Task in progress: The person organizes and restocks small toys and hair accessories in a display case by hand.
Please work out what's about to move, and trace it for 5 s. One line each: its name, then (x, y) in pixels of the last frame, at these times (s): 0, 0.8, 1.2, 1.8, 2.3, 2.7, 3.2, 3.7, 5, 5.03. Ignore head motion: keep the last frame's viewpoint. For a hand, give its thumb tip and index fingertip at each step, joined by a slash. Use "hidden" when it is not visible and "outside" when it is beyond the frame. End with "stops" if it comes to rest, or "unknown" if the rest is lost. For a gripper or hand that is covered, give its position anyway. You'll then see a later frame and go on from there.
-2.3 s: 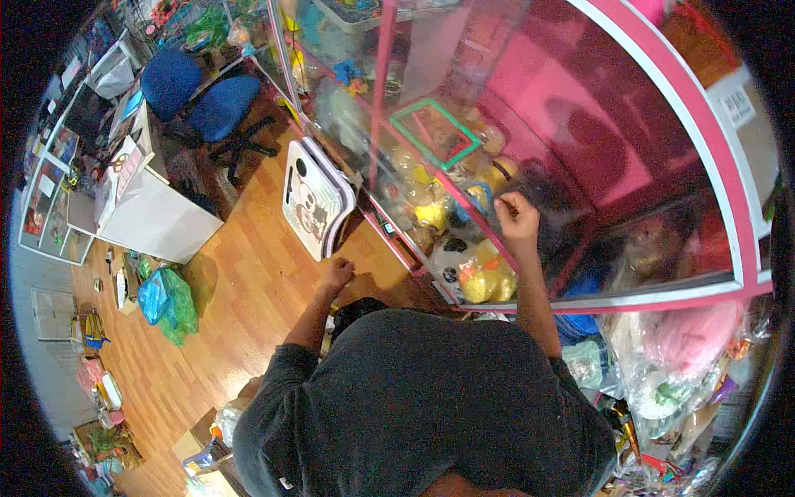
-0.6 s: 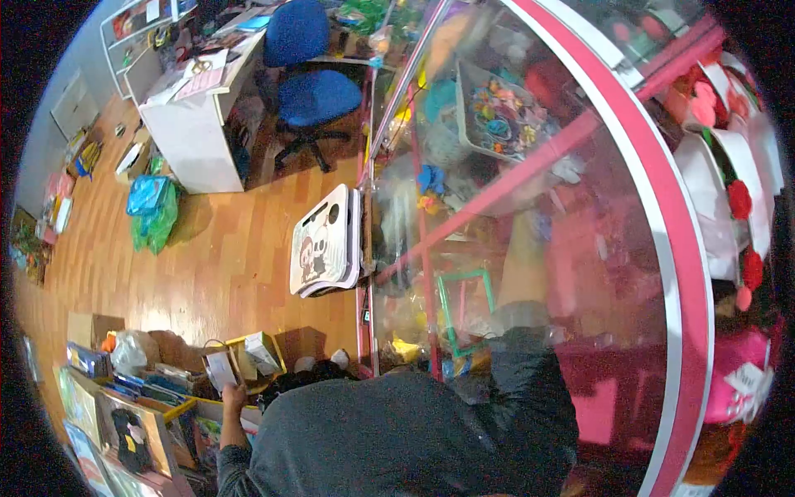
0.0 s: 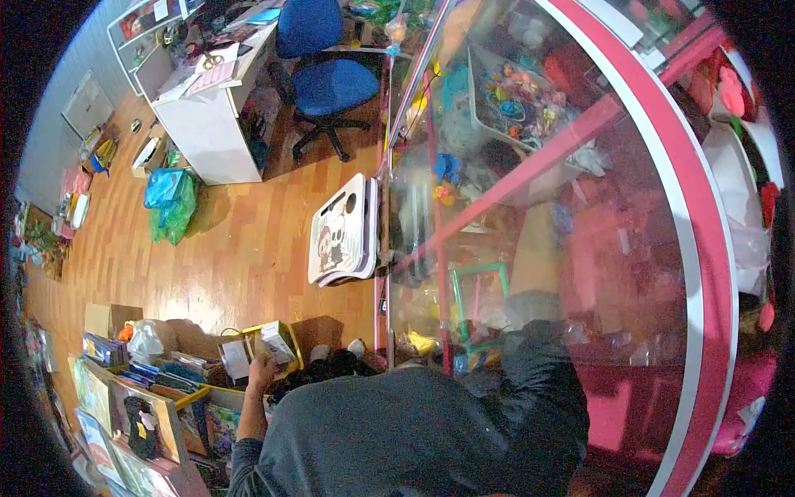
white rectangular tray of hair accessories: (538, 134) (562, 184) (557, 193) (566, 286) (538, 408) (492, 408) (448, 433) (405, 421) (392, 426) (393, 427)
left hand: (271, 360)/(271, 363) (260, 345)/(259, 351) (246, 339)/(243, 346) (251, 329)/(249, 332) (285, 308)/(282, 308) (360, 368)/(368, 371) (397, 404)/(414, 399) (341, 411)/(353, 408) (333, 417)/(351, 414) (333, 417)/(352, 414)

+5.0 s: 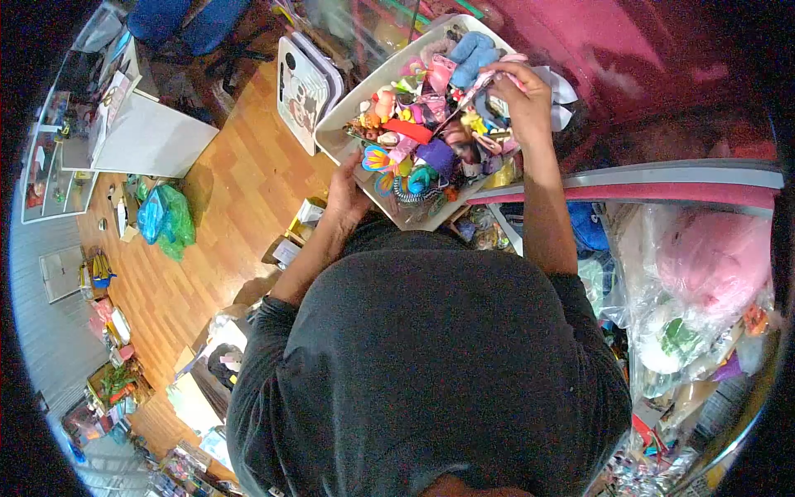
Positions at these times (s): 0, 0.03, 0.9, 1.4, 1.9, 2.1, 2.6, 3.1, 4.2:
black-and-white striped headband: (417, 196) (417, 196) (413, 170) (432, 72) (450, 77) (447, 72) (478, 39) (503, 35) hidden
right hand: (496, 75)/(490, 69) (497, 71)/(491, 66) (424, 157)/(400, 136) (440, 97)/(430, 69) (447, 83)/(433, 69) (451, 78)/(436, 66) (478, 53)/(469, 44) (498, 32)/(493, 17) (474, 94)/(499, 66)

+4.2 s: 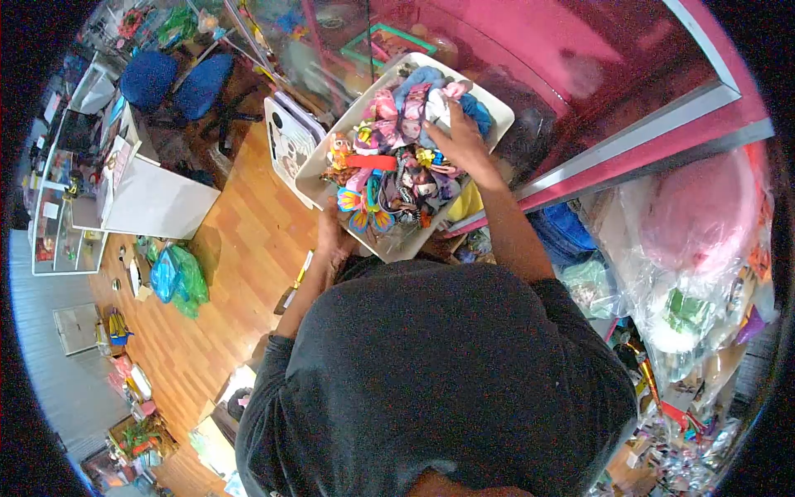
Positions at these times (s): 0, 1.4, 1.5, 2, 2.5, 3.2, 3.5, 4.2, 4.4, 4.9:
white rectangular tray of hair accessories: (400, 157) (465, 118) (467, 118) (476, 123) stops
green-framed picture: (388, 50) (388, 50) (388, 50) (388, 50) (384, 43) (394, 42) (411, 22) (458, 50) (453, 48) (460, 43)
left hand: (333, 193)/(358, 188) (428, 135)/(441, 129) (431, 140)/(443, 135) (354, 134)/(368, 130) (339, 123)/(353, 124) (405, 45)/(415, 50) (419, 46)/(422, 42) (448, 63)/(447, 44) stops
right hand: (428, 126)/(447, 94) (449, 55)/(461, 49) (433, 49)/(441, 43) (391, 70)/(395, 64) (406, 67)/(410, 67) (419, 60)/(415, 57) (415, 43)/(420, 40) (465, 29)/(463, 18) (470, 29)/(474, 24) (502, 53)/(507, 50)

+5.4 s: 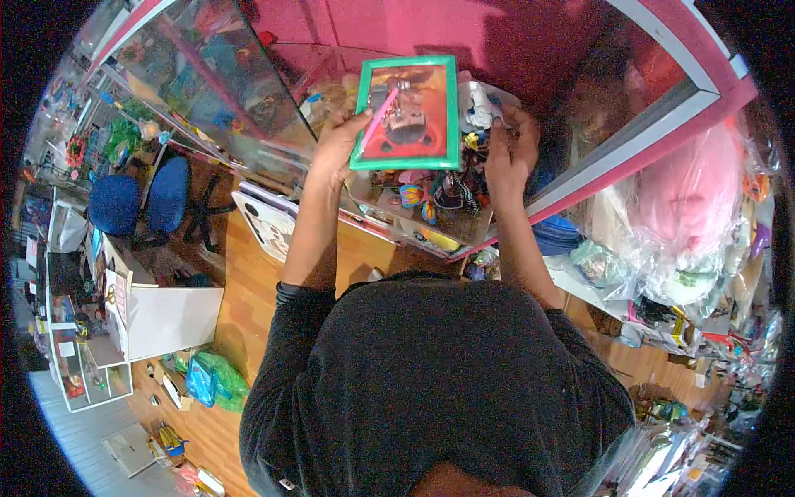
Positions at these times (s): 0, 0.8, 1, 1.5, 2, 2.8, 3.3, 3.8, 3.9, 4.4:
green-framed picture: (406, 113) (474, 81) (476, 49) (496, 47) (498, 62) (465, 55) (490, 58) (477, 62) (479, 70) (478, 95)
left hand: (373, 113)/(375, 101) (396, 117)/(385, 105) (424, 123)/(406, 111) (430, 73)/(423, 70) (467, 80)/(466, 81) (471, 114)/(469, 112) (490, 113)/(490, 111) (495, 137)/(498, 132) (492, 138)/(495, 133) (489, 133)/(490, 115)
right hand: (497, 122)/(504, 111) (496, 78)/(505, 65) (499, 58)/(503, 44) (505, 34)/(523, 37) (502, 54)/(523, 55) (475, 45)/(485, 39) (498, 53)/(512, 41) (480, 55)/(492, 40) (484, 58)/(495, 47) (482, 81)/(481, 66)

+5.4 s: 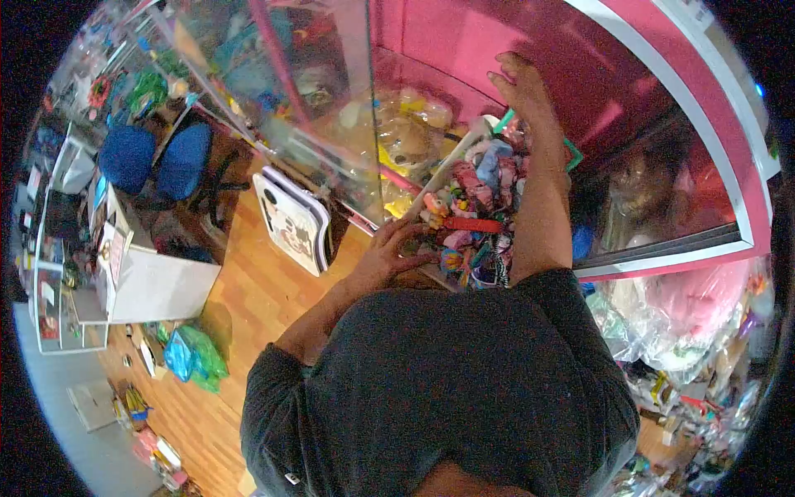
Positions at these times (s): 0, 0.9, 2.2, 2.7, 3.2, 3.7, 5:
small pale blue hair accessory: hidden hidden hidden hidden (453, 45) (541, 119) hidden
left hand: (417, 275)/(433, 254) (439, 256)/(443, 234) (274, 258)/(272, 256) (287, 263)/(284, 259) (304, 240)/(303, 234) (325, 228)/(325, 222) (271, 270)/(269, 268)
right hand: (489, 75)/(499, 57) (427, 99)/(426, 85) (323, 93)/(318, 87) (325, 81)/(323, 75) (460, 56)/(457, 46) (548, 136)/(548, 125) (291, 88)/(279, 65)

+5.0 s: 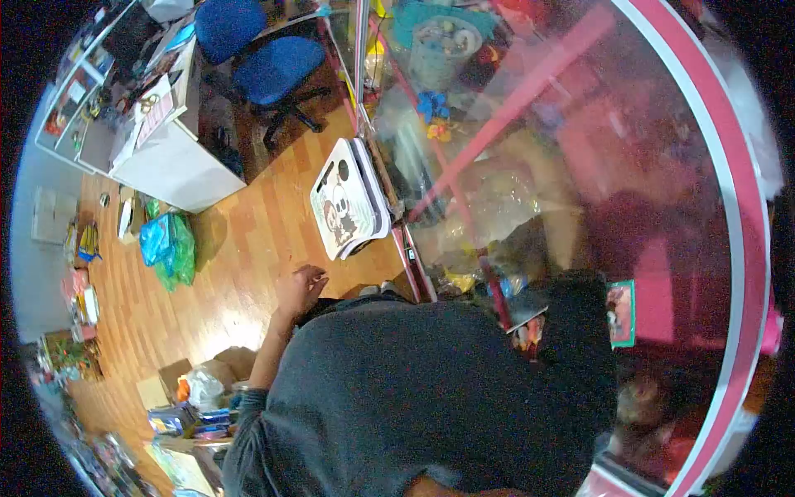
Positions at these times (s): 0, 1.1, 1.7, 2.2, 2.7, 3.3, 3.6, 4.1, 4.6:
blue and orange flower hair clips: (435, 113) (491, 105) (653, 293) (617, 324) (605, 309) hidden hidden hidden hidden
round white basket of small items: (442, 50) (442, 50) (442, 50) (442, 50) (442, 50) (442, 50) (442, 50) (445, 46) (487, 73)
left hand: (324, 279)/(322, 274) (339, 289)/(337, 283) (371, 253)/(372, 248) (369, 262)/(371, 256) (348, 263)/(349, 256) (328, 268)/(324, 262) (328, 268)/(324, 263) (328, 281)/(323, 276) (328, 291)/(324, 287)
right hand: (482, 136)/(486, 98) (485, 117)/(485, 94) (644, 301)/(666, 275) (610, 332)/(626, 313) (607, 318)/(610, 300) (568, 152)/(568, 136) (522, 106)/(523, 84) (451, 74)/(457, 46) (504, 173)/(513, 162)

